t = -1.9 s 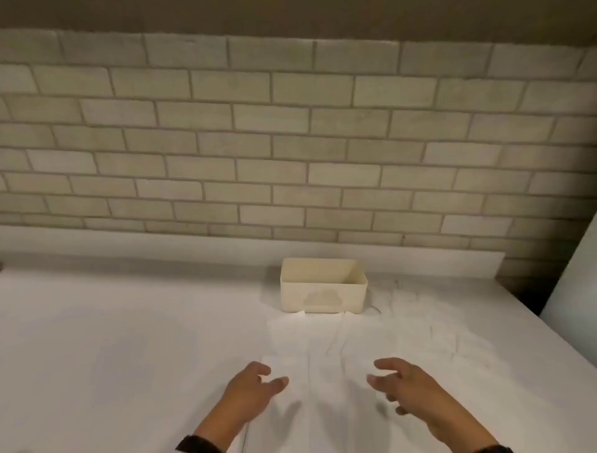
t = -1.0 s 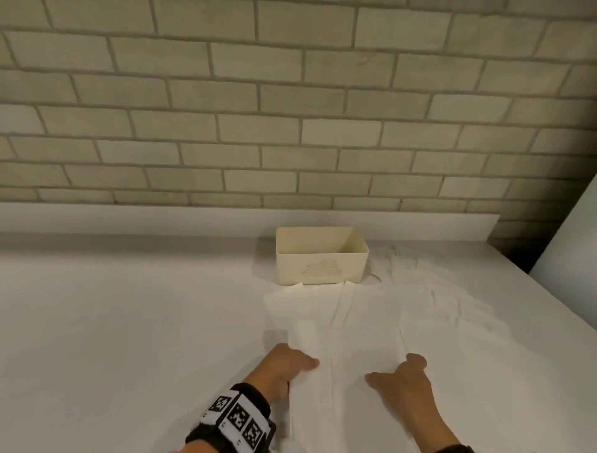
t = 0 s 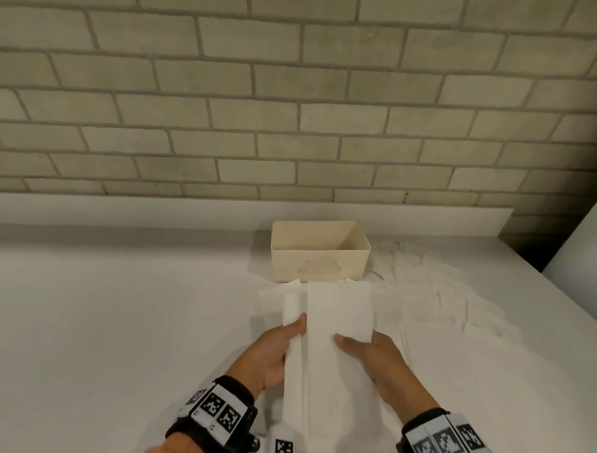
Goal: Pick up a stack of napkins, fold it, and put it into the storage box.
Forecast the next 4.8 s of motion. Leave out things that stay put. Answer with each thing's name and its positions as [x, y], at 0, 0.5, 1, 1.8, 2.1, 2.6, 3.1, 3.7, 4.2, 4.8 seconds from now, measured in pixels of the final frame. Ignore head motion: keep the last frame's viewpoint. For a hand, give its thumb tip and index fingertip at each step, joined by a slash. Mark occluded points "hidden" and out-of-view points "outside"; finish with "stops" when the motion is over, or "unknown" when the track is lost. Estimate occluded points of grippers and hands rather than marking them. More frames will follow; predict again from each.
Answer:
stack of white napkins: [330, 360] [331, 352] [336, 337] [340, 309] [344, 320] [345, 309] [348, 303] [345, 298] [340, 272] [344, 295]
left hand: [308, 316]/[323, 325] [300, 299]/[318, 312] [323, 302]/[336, 306] [300, 309]/[294, 290] [320, 322]/[312, 296] [322, 314]/[310, 286] [325, 307]/[314, 292] [323, 302]/[309, 259] [320, 263]/[314, 252] [312, 296]/[308, 282]
right hand: [332, 339]/[336, 331] [337, 318]/[339, 316] [345, 283]/[333, 308] [381, 314]/[387, 301] [366, 331]/[366, 305] [378, 324]/[374, 305] [369, 310]/[371, 297] [365, 301]/[369, 287] [360, 291]/[366, 286] [369, 307]/[373, 286]

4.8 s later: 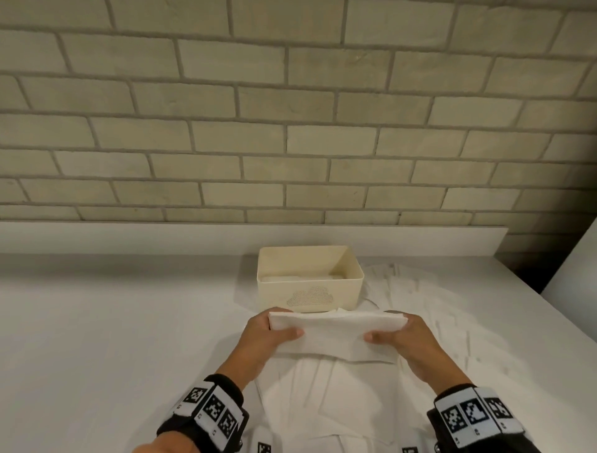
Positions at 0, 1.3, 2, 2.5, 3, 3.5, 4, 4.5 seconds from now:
stack of white napkins: [336, 335] [305, 257] [306, 278] stops
stack of white napkins: [328, 388] [328, 388] [328, 388] [323, 371] [330, 358] [330, 357] [321, 368] [317, 350]
left hand: [301, 334]/[296, 318] [275, 275]/[272, 277] [290, 334]/[270, 334] [300, 358]/[263, 353] [310, 353]/[304, 330] [316, 361]/[309, 329] [302, 359]/[284, 353] [297, 348]/[294, 319]
right hand: [363, 345]/[368, 320] [334, 274]/[334, 278] [378, 344]/[395, 337] [355, 364]/[384, 349] [350, 350]/[365, 352] [350, 345]/[361, 346] [343, 357]/[355, 356] [333, 327]/[330, 324]

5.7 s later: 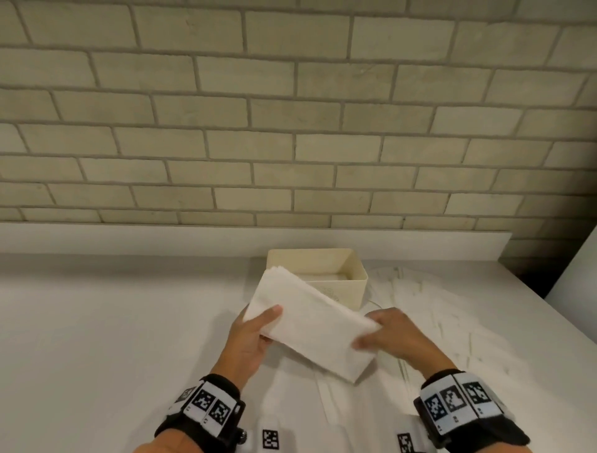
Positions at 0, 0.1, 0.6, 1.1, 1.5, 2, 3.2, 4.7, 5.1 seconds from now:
stack of white napkins: [313, 323] [324, 321] [326, 332] [318, 328] [320, 325] [327, 293] [320, 319] [316, 276] [314, 276]
left hand: [285, 312]/[281, 299] [284, 327]/[280, 311] [297, 338]/[289, 317] [297, 332]/[288, 315] [294, 330]/[291, 312] [325, 305]/[321, 286] [297, 334]/[291, 312] [282, 278]/[278, 281] [290, 261]/[290, 263]
right hand: [352, 345]/[351, 330] [363, 322]/[368, 310] [351, 341]/[352, 318] [341, 343]/[345, 322] [350, 340]/[354, 320] [329, 288]/[336, 252] [347, 337]/[346, 318] [342, 275]/[346, 281] [342, 262]/[344, 261]

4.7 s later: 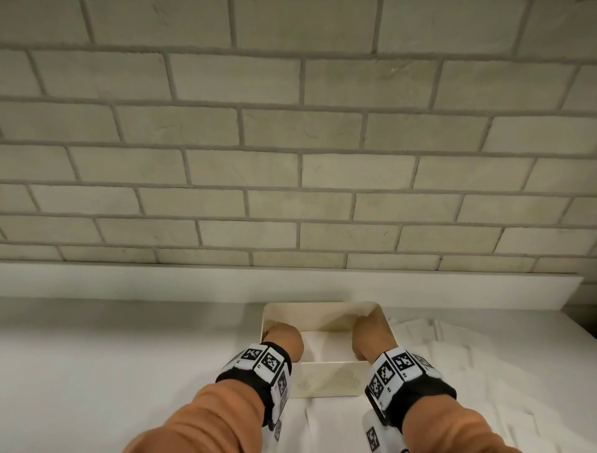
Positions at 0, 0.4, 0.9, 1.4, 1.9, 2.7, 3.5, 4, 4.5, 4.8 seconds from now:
stack of white napkins: hidden hidden outside outside outside outside outside outside outside [404, 442]
left hand: [283, 343]/[278, 344] [293, 326]/[294, 324] outside outside outside outside outside/[349, 417] outside/[354, 411] outside/[349, 425] outside/[375, 419]
right hand: [364, 339]/[370, 350] [365, 328]/[367, 322] outside outside outside outside/[456, 433] outside/[452, 437] outside/[440, 441] outside outside/[434, 449]

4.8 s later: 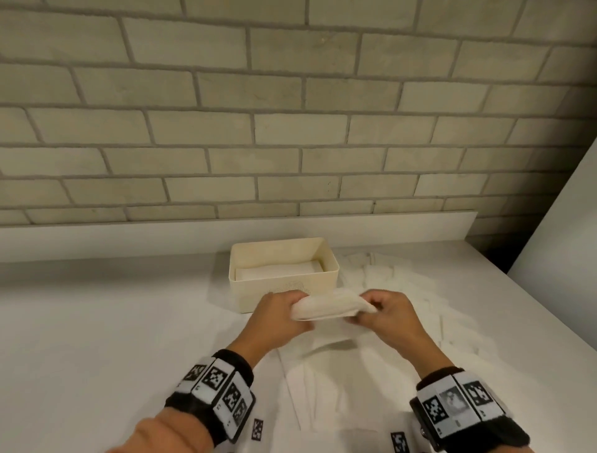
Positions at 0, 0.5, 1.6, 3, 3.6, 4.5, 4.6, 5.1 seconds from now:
stack of white napkins: [332, 310] [341, 309] [331, 317] [281, 236] [283, 261] [272, 273] stops
stack of white napkins: [334, 378] [334, 378] [334, 378] [334, 378] [334, 378] [334, 378] [334, 378] [356, 366]
left hand: [315, 322]/[315, 303] [298, 309]/[293, 292] [300, 322]/[290, 300] [242, 248]/[224, 235] [249, 271]/[246, 273] [300, 298]/[280, 307] [304, 327]/[282, 334] [340, 353]/[295, 345]
right hand: [345, 316]/[349, 307] [378, 316]/[384, 307] [361, 331]/[362, 315] [320, 230]/[322, 217] [310, 260]/[310, 259] [351, 261]/[355, 260] [360, 304]/[368, 308] [363, 374]/[376, 355]

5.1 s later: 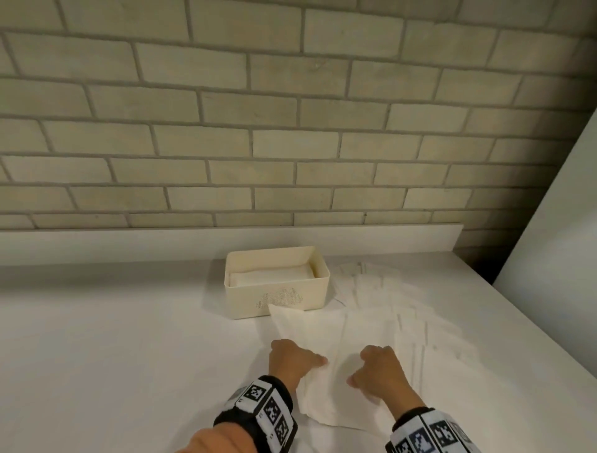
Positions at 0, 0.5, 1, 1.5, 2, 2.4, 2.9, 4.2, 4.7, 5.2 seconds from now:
stack of white napkins: [340, 364] [347, 360] [329, 343] [331, 332] [329, 338] [325, 331] [306, 320] [299, 327] [303, 314] [290, 310]
left hand: [328, 355]/[286, 348] [338, 365]/[320, 333] [330, 346]/[326, 320] [325, 341]/[321, 310] [308, 323]/[309, 307] [301, 284]/[312, 286] [304, 295]/[301, 290] [272, 334]/[262, 316] [273, 324]/[265, 307] [271, 313]/[264, 286]
right hand: [349, 375]/[363, 358] [360, 358]/[391, 358] [344, 333]/[338, 357] [346, 320]/[334, 318] [357, 313]/[357, 306] [350, 302]/[343, 297] [304, 318]/[336, 273] [326, 344]/[324, 322] [329, 332]/[331, 315] [319, 304]/[317, 298]

